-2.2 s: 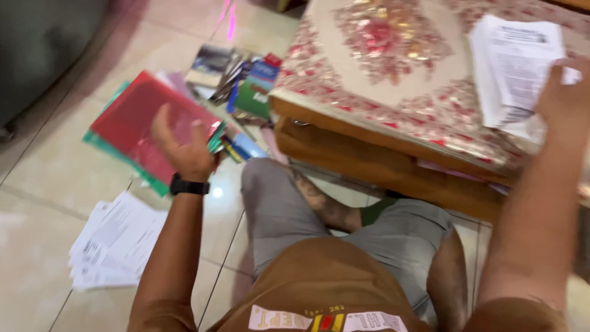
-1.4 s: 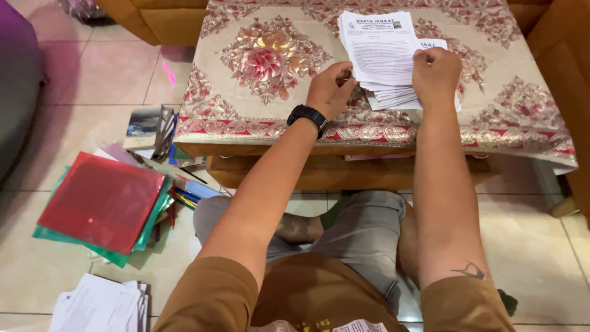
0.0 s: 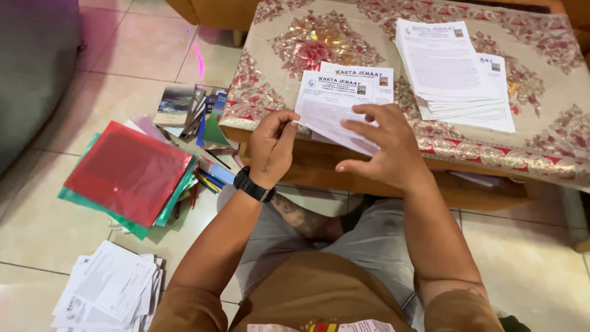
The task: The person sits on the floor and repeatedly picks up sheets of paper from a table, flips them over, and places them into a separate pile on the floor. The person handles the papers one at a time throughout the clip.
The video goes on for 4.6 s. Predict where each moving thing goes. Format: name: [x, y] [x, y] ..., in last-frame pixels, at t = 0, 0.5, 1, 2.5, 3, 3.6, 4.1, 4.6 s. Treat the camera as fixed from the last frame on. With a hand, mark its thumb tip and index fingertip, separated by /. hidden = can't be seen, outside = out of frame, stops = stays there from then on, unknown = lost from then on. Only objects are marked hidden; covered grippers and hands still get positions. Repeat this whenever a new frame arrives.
white printed newsletter sheet: [336, 111] [299, 137] [217, 149] [112, 286] stops
white printed newsletter sheet: [367, 81] [367, 81] [367, 81] [353, 107] [364, 95] [353, 100] [317, 109] [278, 154]
left hand: [294, 125]/[297, 119] [279, 140]/[281, 126] [207, 174]/[208, 165] [290, 150]/[280, 130] [337, 137]/[335, 128] [323, 138]/[322, 133] [293, 158]/[290, 158] [243, 164]/[239, 153]
right hand: [345, 158]/[350, 128] [319, 188]/[319, 181] [275, 189]/[283, 164] [356, 148]/[370, 116] [370, 133]/[375, 122] [365, 139]/[370, 136] [321, 157]/[326, 145] [287, 204]/[277, 196]

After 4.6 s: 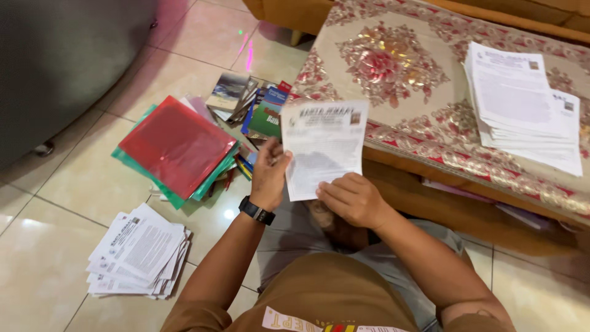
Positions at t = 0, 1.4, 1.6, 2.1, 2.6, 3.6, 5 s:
white printed newsletter sheet: [324, 149] [137, 245] [143, 248] stops
white printed newsletter sheet: [510, 85] [510, 85] [510, 85] [511, 74] [512, 77] [396, 114] [377, 93]
left hand: [287, 153]/[285, 143] [116, 248]/[90, 261] [140, 194]/[112, 197] [405, 96]/[406, 76] [435, 96]/[427, 87] [368, 94]/[365, 72] [334, 142]/[339, 130]
right hand: [327, 200]/[320, 189] [385, 149]/[392, 138] [497, 100]/[501, 100] [482, 113]/[508, 91] [500, 98]/[489, 101] [398, 155]/[415, 124] [404, 150]/[398, 129]

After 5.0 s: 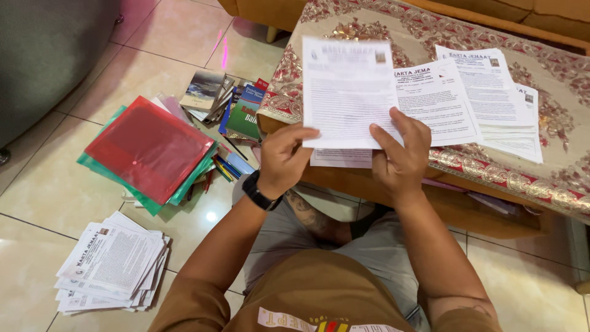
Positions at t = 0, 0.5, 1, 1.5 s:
white printed newsletter sheet: [349, 93] [205, 153] [98, 255] [85, 274]
white printed newsletter sheet: [341, 157] [341, 157] [302, 131] [307, 118]
left hand: [310, 142]/[315, 130] [191, 181]/[186, 169] [90, 272]/[87, 267] [128, 211]/[117, 207]
right hand: [379, 148]/[372, 128] [294, 183]/[287, 150] [343, 168]/[334, 131] [347, 147]/[340, 126]

